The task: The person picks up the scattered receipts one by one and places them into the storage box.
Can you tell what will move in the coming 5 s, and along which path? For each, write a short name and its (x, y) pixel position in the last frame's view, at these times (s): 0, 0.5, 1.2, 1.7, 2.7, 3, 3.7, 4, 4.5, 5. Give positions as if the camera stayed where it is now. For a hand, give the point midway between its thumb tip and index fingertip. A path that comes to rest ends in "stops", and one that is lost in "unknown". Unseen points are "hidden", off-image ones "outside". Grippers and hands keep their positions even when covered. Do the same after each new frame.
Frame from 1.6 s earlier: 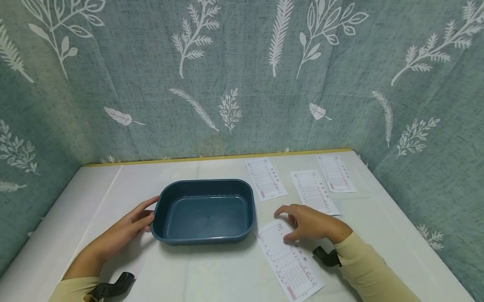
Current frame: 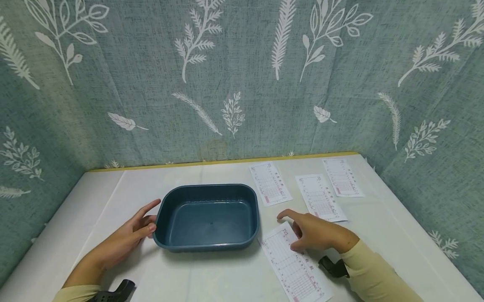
white printed receipt: (296, 266) (295, 256) (297, 235) (290, 226) (256, 203) (248, 205) (220, 211) (216, 213) (219, 215) (217, 219)
right hand: (277, 234) (291, 234) (292, 212) (289, 205) (258, 185) (246, 184) (219, 192) (214, 196) (213, 199) (211, 204)

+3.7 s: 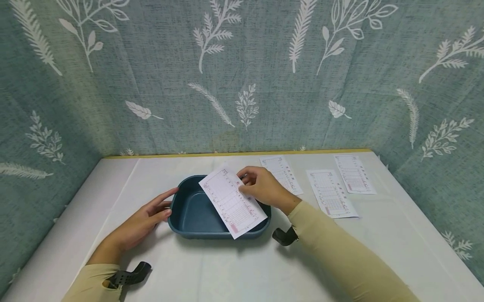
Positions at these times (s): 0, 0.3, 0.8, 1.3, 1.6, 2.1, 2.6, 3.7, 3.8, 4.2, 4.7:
white printed receipt: (233, 202) (229, 203) (231, 205) (229, 210) (226, 212) stops
right hand: (232, 183) (227, 187) (225, 190) (223, 195) (222, 199) (222, 205) (222, 206) (256, 175) (260, 174) (270, 174) (275, 179)

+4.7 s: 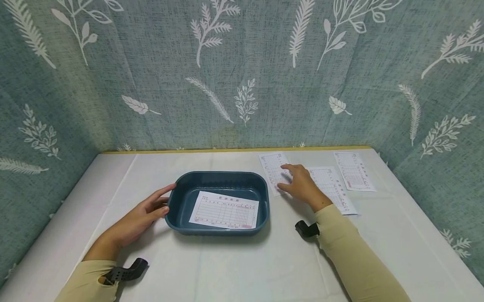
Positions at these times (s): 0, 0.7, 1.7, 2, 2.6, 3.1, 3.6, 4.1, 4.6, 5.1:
white printed receipt: (276, 171) (278, 171) (274, 172) (275, 172) (273, 169) (271, 169) (271, 171) (274, 167) (274, 162) (277, 153)

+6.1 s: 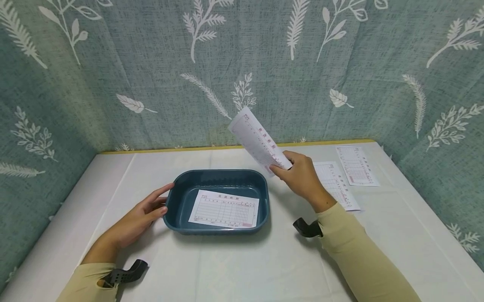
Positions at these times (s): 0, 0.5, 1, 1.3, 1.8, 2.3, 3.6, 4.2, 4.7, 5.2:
white printed receipt: (259, 142) (240, 156) (221, 181) (218, 191) (214, 203) (215, 204) (211, 209) stops
right hand: (266, 163) (252, 176) (239, 196) (231, 201) (225, 205) (225, 201) (225, 198) (242, 189) (268, 183) (282, 178)

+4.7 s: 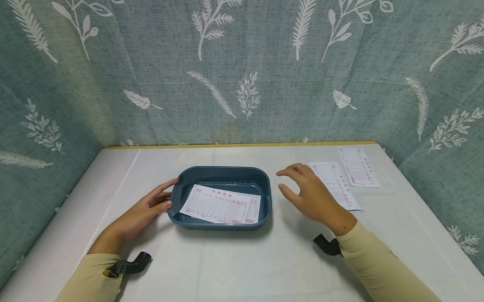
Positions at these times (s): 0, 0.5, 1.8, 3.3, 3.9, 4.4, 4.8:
white printed receipt: (336, 185) (336, 185) (336, 185) (331, 183) (330, 181) (328, 185) (325, 185)
right hand: (271, 181) (285, 176) (320, 171) (323, 172) (325, 171) (328, 170) (322, 174)

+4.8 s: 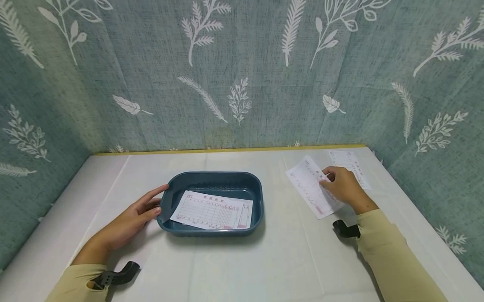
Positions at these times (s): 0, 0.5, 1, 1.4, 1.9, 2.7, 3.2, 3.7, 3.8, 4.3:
white printed receipt: (314, 187) (310, 182) (299, 174) (292, 174) (285, 177) (268, 176) (255, 172) (234, 167) (232, 167) (212, 172)
right hand: (314, 178) (313, 170) (306, 166) (300, 170) (292, 169) (279, 176) (270, 174) (251, 168) (248, 168) (229, 170)

